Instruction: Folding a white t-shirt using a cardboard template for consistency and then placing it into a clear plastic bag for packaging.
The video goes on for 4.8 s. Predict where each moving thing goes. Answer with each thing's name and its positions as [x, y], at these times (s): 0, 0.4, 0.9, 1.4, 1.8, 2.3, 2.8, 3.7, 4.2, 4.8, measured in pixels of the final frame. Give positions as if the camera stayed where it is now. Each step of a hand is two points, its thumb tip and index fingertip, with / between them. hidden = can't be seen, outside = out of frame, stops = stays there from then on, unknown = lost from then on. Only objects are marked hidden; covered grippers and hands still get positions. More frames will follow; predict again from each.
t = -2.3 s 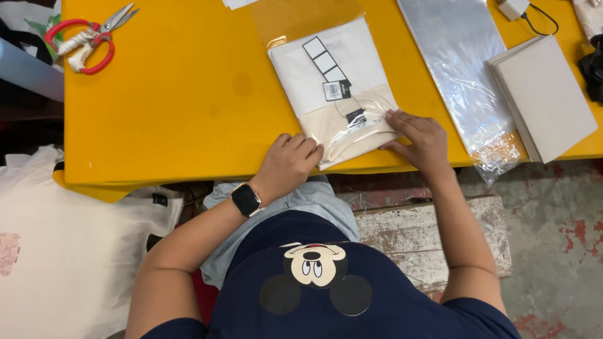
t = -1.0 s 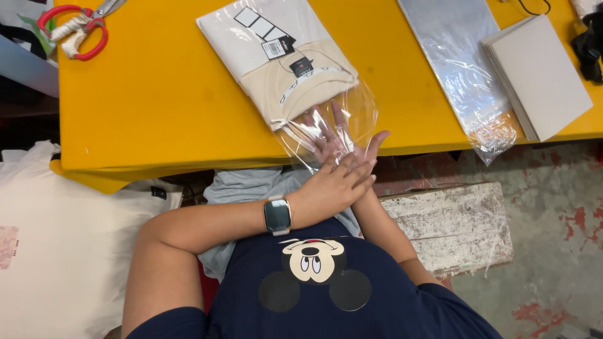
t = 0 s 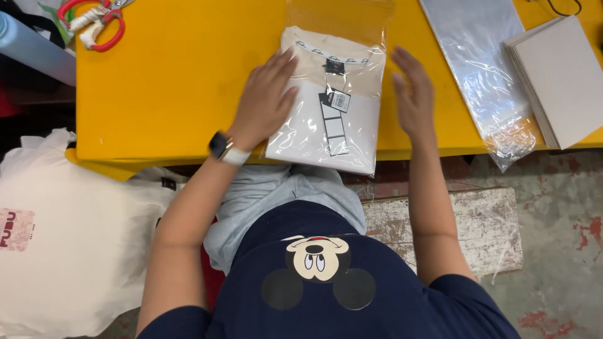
folded white and beige t-shirt in clear plastic bag: [328, 100] [323, 101] [328, 75] [328, 14] [315, 52] [326, 45] [317, 45] [312, 52] [320, 61] [328, 57]
left hand: [296, 87]/[295, 58] [313, 67]/[311, 36] [302, 20]/[282, 14] unknown
right hand: [398, 72]/[395, 54] [353, 64]/[356, 34] [397, 19]/[393, 22] [391, 29]/[409, 40] [362, 92]/[366, 81] [293, 99]/[292, 88] [272, 135]/[270, 129] [268, 127]/[266, 124] [314, 154]/[310, 152] [365, 180]/[362, 180]

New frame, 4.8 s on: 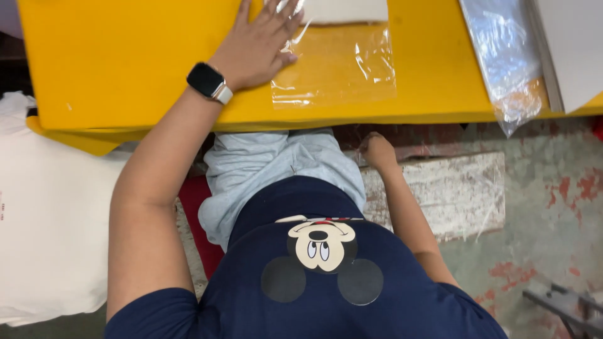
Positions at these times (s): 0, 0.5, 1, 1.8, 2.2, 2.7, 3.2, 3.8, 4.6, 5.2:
folded white and beige t-shirt in clear plastic bag: [339, 14] outside outside [337, 41] [337, 40] [331, 37] [335, 21] [330, 24] [324, 39] [320, 43]
left hand: [298, 56]/[303, 13] [292, 8]/outside [300, 113]/[303, 61] [286, 106]/[299, 100] [282, 51]/[279, 62] [276, 45]/[271, 55] [277, 38]/[267, 39] [271, 40]/[265, 37] [326, 66]/[308, 17] [318, 80]/[320, 3]
right hand: [365, 151]/[361, 150] [436, 42]/outside [384, 82]/[372, 58] [413, 82]/[391, 81] [404, 44]/[391, 59] [394, 38]/[387, 56] [402, 34]/[398, 56] [390, 36]/[391, 56] [380, 97]/[384, 106] [325, 36]/outside

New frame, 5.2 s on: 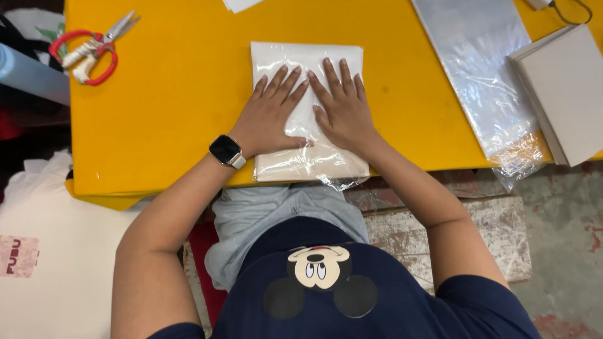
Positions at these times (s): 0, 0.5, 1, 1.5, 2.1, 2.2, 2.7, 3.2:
left hand: [309, 144]/[307, 80] [313, 142]/[305, 82] [308, 137]/[311, 72] [309, 136]/[306, 66] [308, 130]/[295, 63] stops
right hand: [314, 106]/[310, 73] [315, 107]/[310, 73] [316, 85]/[320, 51] [304, 96]/[306, 61] [319, 85]/[324, 52] [324, 82]/[325, 53] [324, 126]/[333, 82] [373, 144]/[368, 160]

